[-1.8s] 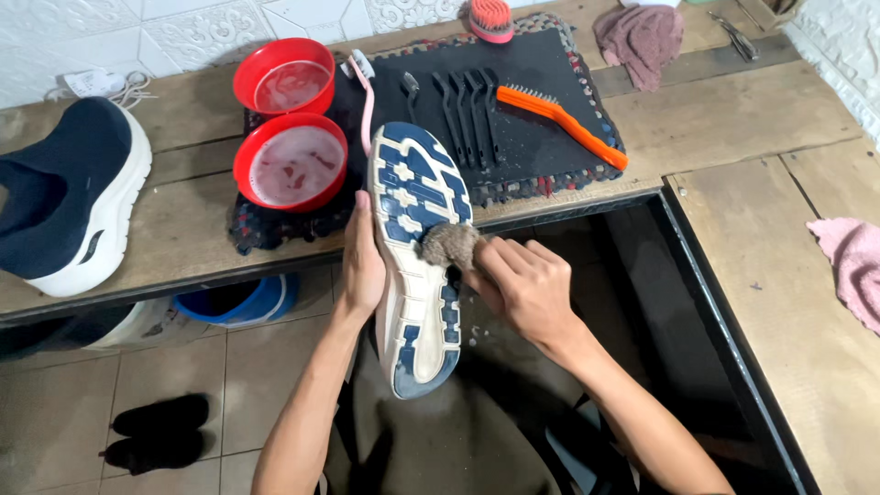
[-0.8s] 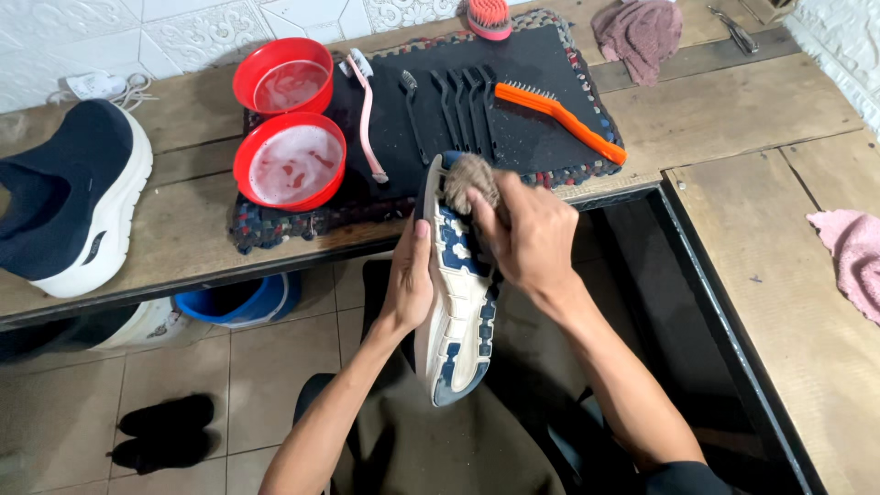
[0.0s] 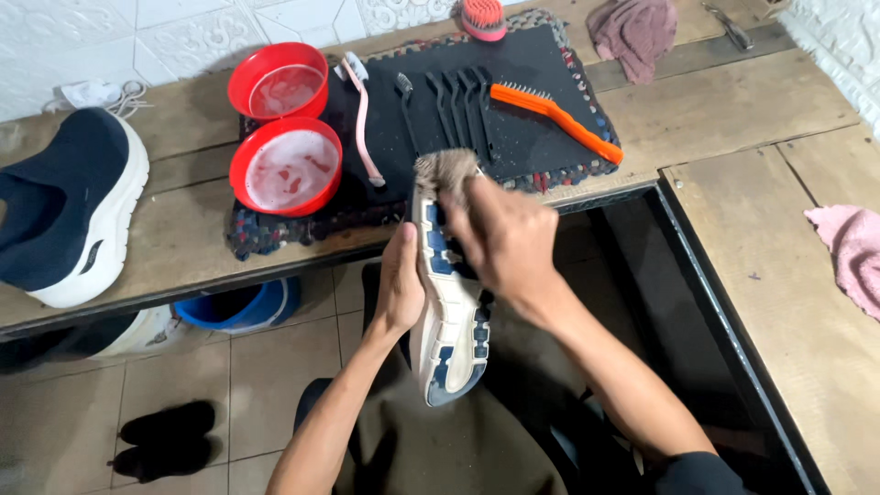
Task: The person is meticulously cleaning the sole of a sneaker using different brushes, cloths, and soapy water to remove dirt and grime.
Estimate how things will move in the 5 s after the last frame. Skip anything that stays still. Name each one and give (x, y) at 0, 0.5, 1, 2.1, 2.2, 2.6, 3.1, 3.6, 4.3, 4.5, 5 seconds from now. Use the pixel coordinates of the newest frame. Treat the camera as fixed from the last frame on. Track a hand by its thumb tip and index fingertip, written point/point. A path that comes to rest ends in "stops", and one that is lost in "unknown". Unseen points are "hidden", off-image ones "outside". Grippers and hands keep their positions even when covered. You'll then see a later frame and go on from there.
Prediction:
navy sneaker with white and blue sole: (450, 282) (403, 242) (379, 222) (464, 299) (465, 302) (462, 288) (450, 296) (441, 292) (449, 295) (458, 296) (471, 276)
brown cloth: (447, 173) (533, 271) (542, 262) (651, 41) outside (656, 63) stops
long orange scrub brush: (558, 117) (558, 117) (558, 117) (558, 117) (558, 117) (547, 100) (304, 126) (294, 122) (512, 162) (517, 224) (549, 167)
left hand: (405, 230)/(428, 210) (330, 199)/(354, 168) (306, 247)/(290, 222) (438, 287)/(454, 232) (437, 283)/(454, 236) (432, 266)/(449, 224) (421, 276)/(445, 242) (412, 261)/(431, 244) (431, 264)/(439, 228) (447, 255)/(455, 231) (476, 231)/(485, 208)
right hand: (448, 213)/(467, 216) (548, 271)/(545, 279) (566, 290)/(549, 261) (633, 74)/(651, 36) (658, 18)/outside (580, 122)/(586, 110) (331, 111)/(326, 94) (326, 120)/(328, 111) (499, 219)/(535, 157) (507, 259)/(543, 196) (522, 217)/(554, 169)

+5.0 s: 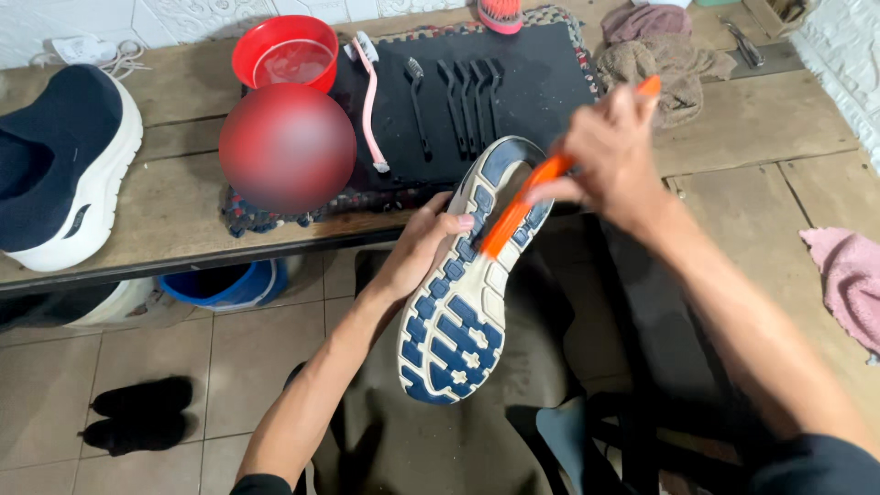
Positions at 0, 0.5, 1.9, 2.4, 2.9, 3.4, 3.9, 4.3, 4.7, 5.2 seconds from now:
navy sneaker with white and blue sole: (470, 272) (467, 279) (472, 292) (467, 292) (465, 286) (459, 289) (456, 270) (453, 273) (458, 266) (459, 267)
long orange scrub brush: (557, 168) (563, 170) (575, 158) (561, 172) (543, 188) (577, 146) (537, 198) (537, 202) (564, 141) (526, 205)
left hand: (480, 227)/(488, 205) (480, 243)/(490, 215) (480, 260)/(492, 223) (458, 256)/(476, 223) (470, 245)/(483, 212) (467, 256)/(469, 214) (453, 245)/(450, 204) (453, 241)/(450, 200) (446, 235)/(450, 200) (452, 224)/(456, 195)
right hand: (525, 216)/(560, 170) (540, 208)/(569, 164) (534, 202)/(572, 159) (530, 214)/(577, 165) (518, 226)/(555, 185) (545, 192)/(584, 156) (504, 216)/(568, 173) (521, 211)/(576, 168) (523, 188)/(583, 151) (503, 222)/(543, 186)

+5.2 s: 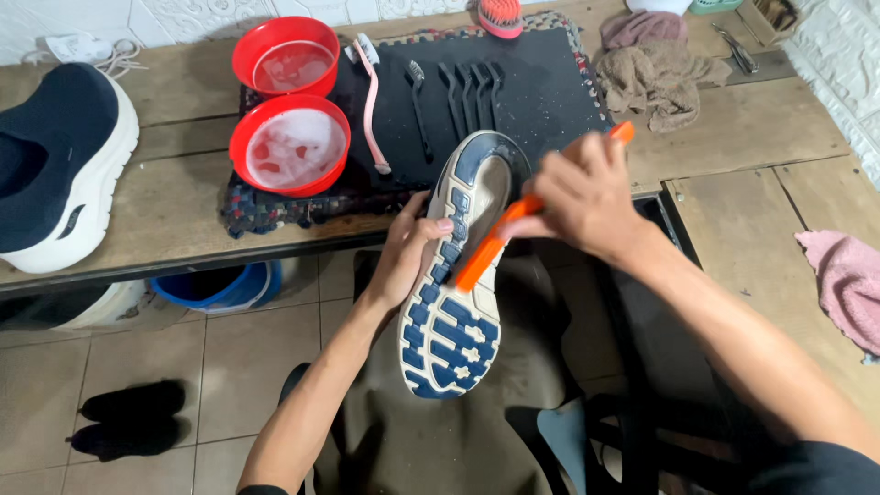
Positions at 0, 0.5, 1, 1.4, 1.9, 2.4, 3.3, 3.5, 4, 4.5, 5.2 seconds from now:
navy sneaker with white and blue sole: (463, 265) (466, 283) (465, 287) (471, 285) (471, 286) (472, 287) (472, 283) (467, 282) (449, 264) (425, 249) (426, 251)
long orange scrub brush: (533, 203) (566, 147) (530, 211) (564, 150) (543, 190) (582, 140) (574, 157) (583, 150) (582, 94) (358, 19) (320, 79)
left hand: (457, 222)/(460, 194) (467, 251)/(478, 212) (463, 249)/(478, 211) (458, 249)/(474, 209) (474, 261)/(479, 218) (465, 262)/(469, 215) (459, 253)/(464, 212) (454, 257)/(460, 214) (422, 244)/(424, 197) (399, 238)/(399, 190) (399, 240)/(406, 195)
right hand: (508, 221)/(547, 185) (534, 194)/(565, 151) (509, 225)/(556, 177) (534, 181)/(575, 149) (520, 195)/(557, 168) (539, 169)/(585, 156) (538, 150)/(583, 164) (554, 155)/(595, 158) (577, 124)/(593, 86) (353, 27)/(347, 10) (333, 77)/(313, 68)

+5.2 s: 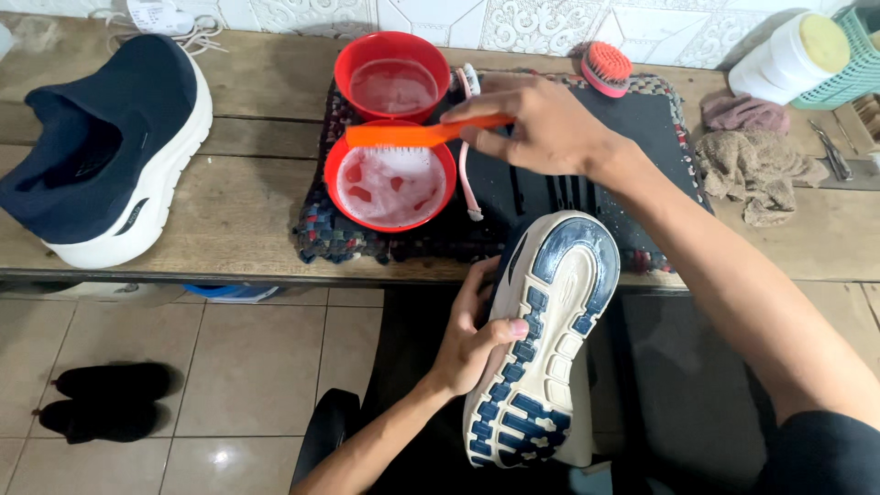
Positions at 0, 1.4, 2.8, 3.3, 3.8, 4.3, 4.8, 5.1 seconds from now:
navy sneaker with white and blue sole: (539, 340) (556, 351) (578, 382) (577, 338) (582, 329) (576, 326) (581, 320) (595, 307)
long orange scrub brush: (451, 129) (679, 287) (754, 262) (776, 202) (755, 229) (743, 243) (771, 229) (720, 319)
left hand: (518, 327)/(516, 267) (543, 331)/(532, 276) (568, 366)/(565, 303) (567, 319)/(565, 265) (570, 307)/(570, 255) (557, 304)/(560, 246) (563, 313)/(555, 239) (581, 320)/(535, 230)
right hand: (468, 131)/(445, 116) (658, 254)/(689, 278) (755, 233)/(760, 279) (765, 178)/(777, 229) (759, 180)/(785, 231) (753, 189)/(769, 233) (756, 193)/(762, 229) (674, 304)/(682, 253)

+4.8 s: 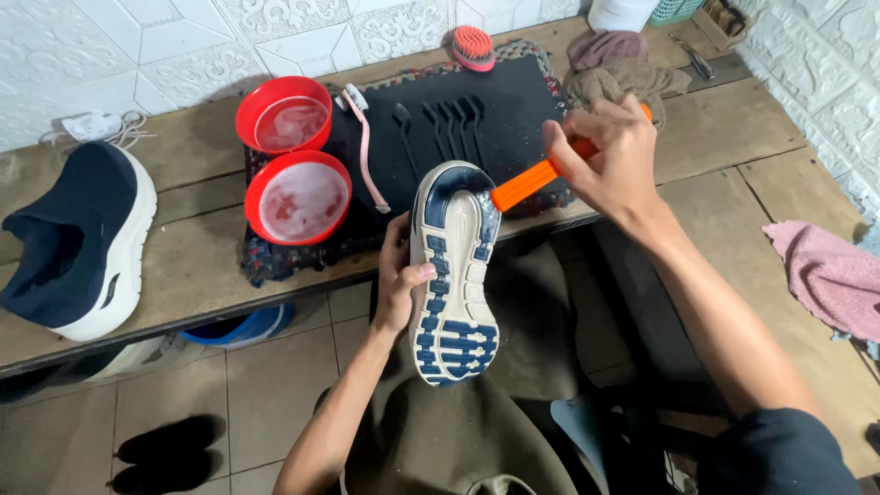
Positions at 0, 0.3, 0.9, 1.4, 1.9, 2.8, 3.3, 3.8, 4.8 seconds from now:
navy sneaker with white and blue sole: (455, 272) (448, 259) (457, 275) (435, 284) (450, 301) (450, 303) (452, 290) (475, 300) (467, 294)
long orange scrub brush: (568, 159) (529, 240) (509, 321) (493, 326) (453, 205) (347, 160) (508, 203) (473, 222) (470, 182)
left hand: (431, 271)/(423, 216) (438, 272)/(402, 214) (417, 278)/(421, 242) (430, 296)/(405, 243) (411, 284)/(394, 249) (405, 280)/(392, 249) (412, 264)/(394, 231) (420, 249)/(412, 231) (411, 242)/(404, 233)
right hand: (544, 137)/(565, 161) (485, 241)/(498, 199) (463, 330)/(499, 252) (449, 334)/(483, 271) (431, 228)/(442, 185) (363, 176)/(347, 154) (477, 177)/(510, 207) (454, 187)/(484, 210) (439, 175)/(470, 193)

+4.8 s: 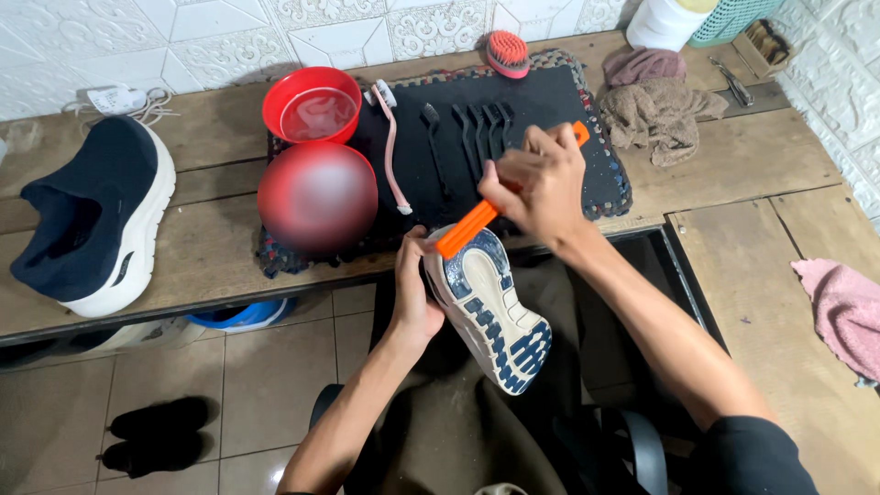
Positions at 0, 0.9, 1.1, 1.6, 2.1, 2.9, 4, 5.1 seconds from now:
navy sneaker with white and blue sole: (487, 305) (494, 312) (486, 309) (482, 301) (483, 305) (480, 301) (499, 273) (479, 253)
long orange scrub brush: (506, 193) (496, 224) (505, 185) (505, 208) (489, 247) (504, 232) (620, 341) (438, 124)
left hand: (435, 247)/(427, 237) (438, 243)/(430, 235) (438, 247)/(427, 239) (427, 240)/(419, 230) (428, 247)/(418, 231) (422, 247)/(414, 234) (382, 248)/(398, 230) (463, 296)/(442, 231)
right hand: (475, 183)/(504, 203) (468, 203)/(505, 228) (469, 187)/(504, 209) (485, 195)/(514, 219) (481, 193)/(506, 231) (495, 191)/(514, 233) (594, 310)/(568, 299) (428, 157)/(434, 100)

